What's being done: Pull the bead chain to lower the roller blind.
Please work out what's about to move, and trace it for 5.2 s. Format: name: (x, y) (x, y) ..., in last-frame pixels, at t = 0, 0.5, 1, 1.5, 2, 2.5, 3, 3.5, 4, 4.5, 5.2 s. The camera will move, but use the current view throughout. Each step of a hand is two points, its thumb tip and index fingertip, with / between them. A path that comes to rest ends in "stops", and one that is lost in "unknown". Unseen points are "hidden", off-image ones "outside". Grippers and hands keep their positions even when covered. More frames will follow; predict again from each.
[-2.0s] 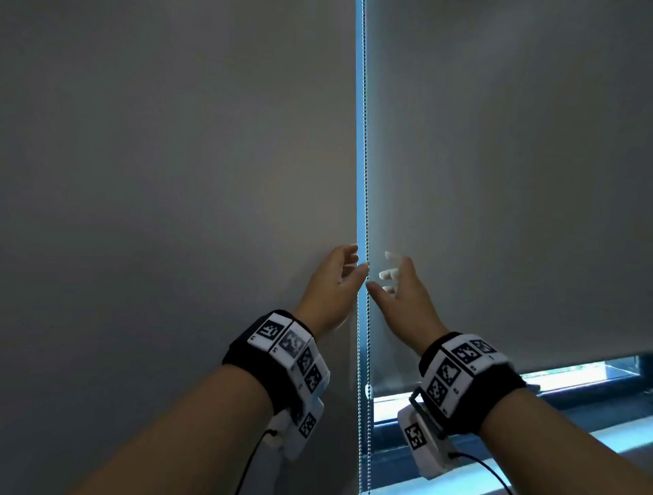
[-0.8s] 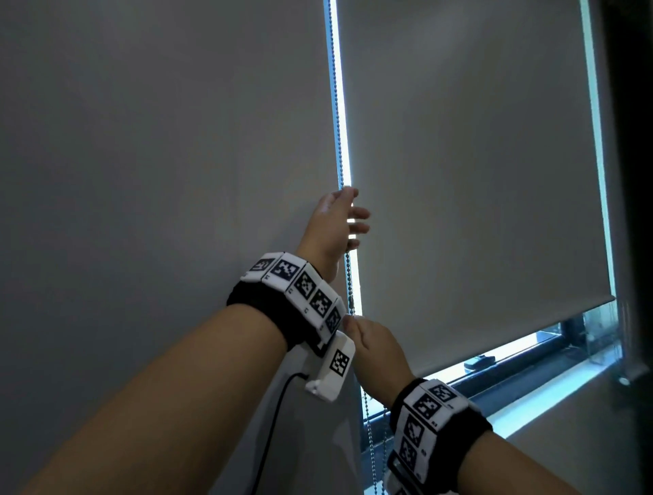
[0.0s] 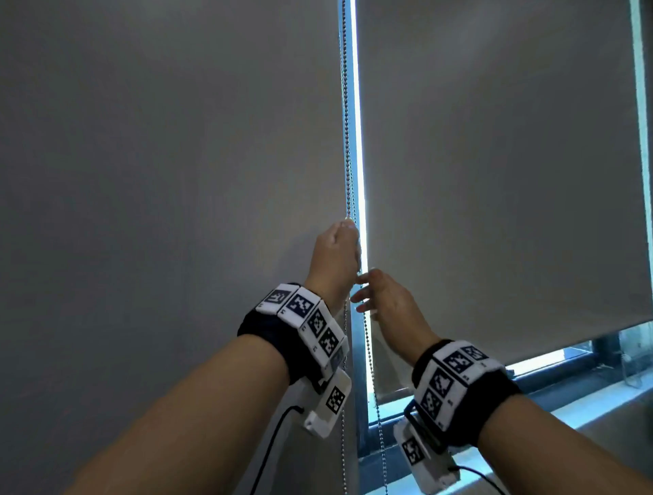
metal bead chain: (349, 212) (362, 282) (364, 252) (360, 285) (346, 242) (351, 316) (361, 273) (348, 312) (342, 278) (353, 324) (354, 304)
gray roller blind: (171, 225) (165, 237) (173, 253) (176, 247) (170, 254) (154, 275) (171, 262) (174, 241) (166, 211) (162, 185) (171, 147)
left hand: (349, 230)/(353, 245) (364, 297)/(365, 323) (332, 289)/(379, 307) (351, 184)/(368, 211) (345, 249)/(344, 278) (357, 332)/(362, 367) (334, 223)/(383, 251) (347, 217)/(341, 247) (349, 290)/(356, 327) (366, 343)/(378, 369) (347, 220)/(368, 231)
right hand: (369, 270)/(352, 287) (353, 217)/(350, 219) (359, 263)/(358, 297) (355, 356)/(357, 388) (366, 312)/(342, 328) (344, 234)/(335, 254) (357, 282)/(347, 307) (340, 373)/(340, 404) (358, 264)/(346, 276) (351, 231)/(348, 259) (347, 320)/(349, 352)

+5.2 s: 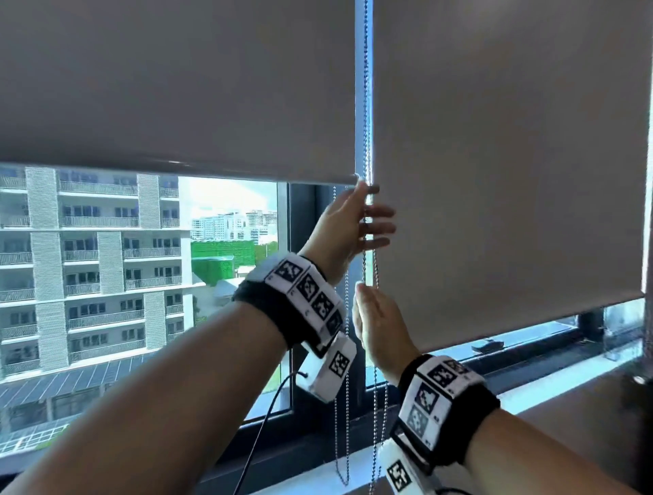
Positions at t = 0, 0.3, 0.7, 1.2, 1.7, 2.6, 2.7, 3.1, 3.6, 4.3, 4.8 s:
metal bead chain: (365, 265) (356, 256) (348, 275) (359, 281) (355, 239) (352, 250) (355, 251) (367, 305) (366, 250) (364, 204) (362, 269)
gray roller blind: (179, 87) (184, 77) (178, 63) (287, 17) hidden hidden hidden hidden hidden hidden hidden
left hand: (362, 179)/(381, 193) (359, 168)/(366, 176) (350, 196)/(352, 222) (364, 307)/(369, 329) (341, 228)/(374, 254) (353, 266)/(358, 289) (358, 274)/(363, 297) (372, 329)/(387, 354) (346, 222)/(379, 247) (365, 212)/(363, 237) (366, 292)/(373, 316)
right hand: (357, 282)/(358, 314) (350, 304)/(347, 318) (365, 240)/(341, 253) (361, 191)/(353, 223) (350, 264)/(334, 288) (361, 265)/(341, 283) (361, 240)/(342, 257) (366, 215)/(362, 247) (364, 266)/(352, 289) (361, 304)/(341, 308) (371, 205)/(348, 216)

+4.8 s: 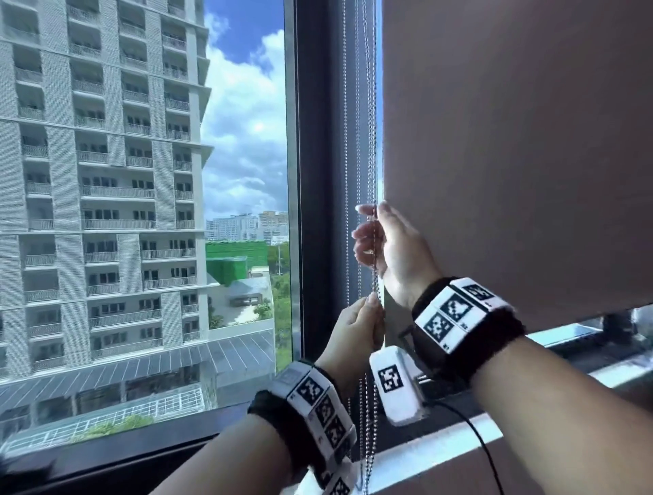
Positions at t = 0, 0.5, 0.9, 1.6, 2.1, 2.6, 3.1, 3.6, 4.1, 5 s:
metal bead chain: (374, 270) (370, 250) (360, 261) (363, 245) (371, 216) (362, 263) (358, 212) (377, 209) (385, 291) (405, 209)
left hand: (378, 295)/(385, 320) (356, 255)/(392, 283) (361, 170)/(373, 192) (366, 266)/(377, 287) (351, 265)/(392, 293) (367, 171)/(381, 194) (361, 220)/(357, 247) (376, 282)/(370, 313) (347, 266)/(365, 282) (388, 236)/(394, 259)
right hand: (383, 205)/(360, 217) (369, 269)/(364, 293) (360, 304)/(341, 316) (370, 222)/(348, 232) (367, 225)/(370, 260) (361, 291)/(350, 326) (376, 290)/(347, 304) (379, 204)/(369, 230) (390, 204)/(389, 236) (413, 207)/(415, 244)

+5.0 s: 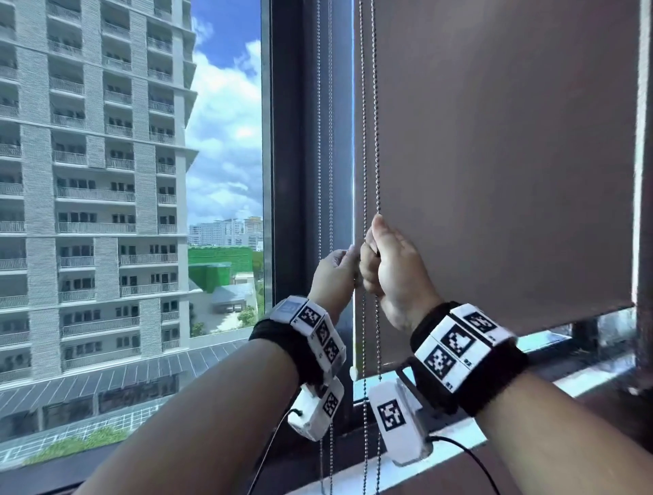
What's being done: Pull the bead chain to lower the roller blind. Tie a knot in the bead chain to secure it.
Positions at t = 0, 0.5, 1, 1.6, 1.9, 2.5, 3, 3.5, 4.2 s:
metal bead chain: (372, 219) (374, 220) (377, 230) (353, 248) (349, 261) (348, 240) (345, 282) (369, 230) (364, 222)
left hand: (358, 246)/(364, 269) (365, 220)/(374, 245) (351, 235)/(370, 237) (357, 255)/(368, 280) (353, 266)/(355, 297) (355, 317)/(356, 320) (338, 290)/(335, 300) (337, 250)/(356, 253) (360, 225)/(366, 235)
right hand: (378, 218)/(379, 255) (384, 221)/(389, 252) (385, 233)/(369, 249) (345, 314)/(338, 329) (336, 333)/(323, 335) (309, 300)/(324, 300) (321, 289)/(370, 290) (395, 212)/(407, 222) (385, 231)/(398, 213)

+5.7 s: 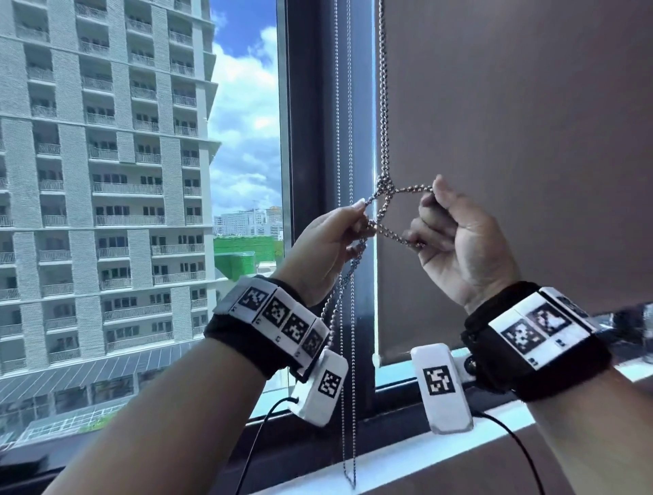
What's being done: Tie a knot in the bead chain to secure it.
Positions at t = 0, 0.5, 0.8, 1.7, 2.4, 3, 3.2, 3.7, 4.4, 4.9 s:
metal bead chain: (385, 194) (370, 230) (361, 220) (354, 218) (362, 231) (358, 206) (371, 202) (377, 193) (384, 174) (370, 199)
left hand: (365, 207)/(360, 227) (361, 220)/(363, 234) (355, 214)/(359, 226) (346, 214)/(349, 224) (369, 244)/(371, 230) (361, 264)/(375, 286) (361, 273)/(360, 285) (334, 237)/(338, 234) (386, 176)/(383, 188) (365, 179)/(357, 201)
right hand: (433, 179)/(431, 204) (384, 288)/(382, 314) (402, 280)/(399, 309) (393, 284)/(405, 313) (350, 331)/(355, 350) (378, 276)/(340, 244) (380, 273)/(360, 260) (382, 193)/(399, 217) (404, 176)/(411, 172) (411, 193)/(377, 182)

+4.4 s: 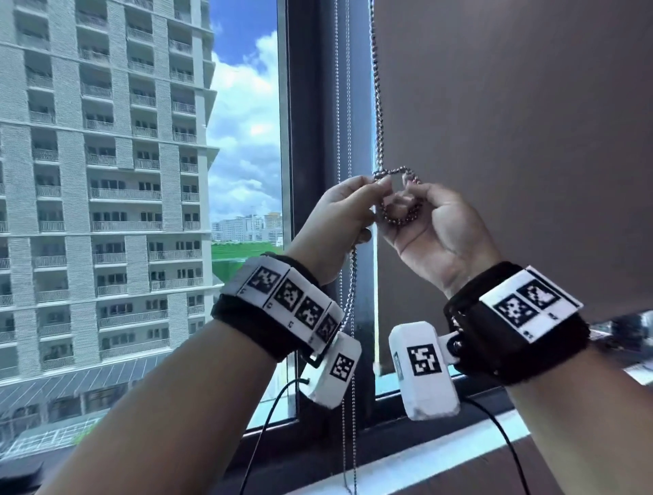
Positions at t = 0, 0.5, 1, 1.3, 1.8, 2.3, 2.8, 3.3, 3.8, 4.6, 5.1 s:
metal bead chain: (386, 184) (372, 208) (381, 208) (372, 189) (359, 218) (367, 233) (371, 191) (364, 229) (379, 173) (373, 169) (380, 158)
left hand: (388, 186)/(385, 198) (366, 189)/(359, 211) (369, 206)/(372, 224) (359, 211)/(365, 219) (349, 221)/(357, 222) (357, 228)/(381, 237) (359, 244)/(350, 261) (337, 247)/(342, 250) (355, 179)/(375, 184) (369, 144)/(374, 181) (377, 161)/(404, 170)
right hand: (405, 186)/(413, 183) (412, 203)/(379, 192) (377, 186)/(380, 201) (411, 162)/(424, 195) (372, 297)/(368, 317) (362, 306)/(349, 326) (374, 252)/(343, 233) (366, 233)/(365, 231) (393, 138)/(399, 145) (413, 163)/(380, 165) (370, 172)/(365, 167)

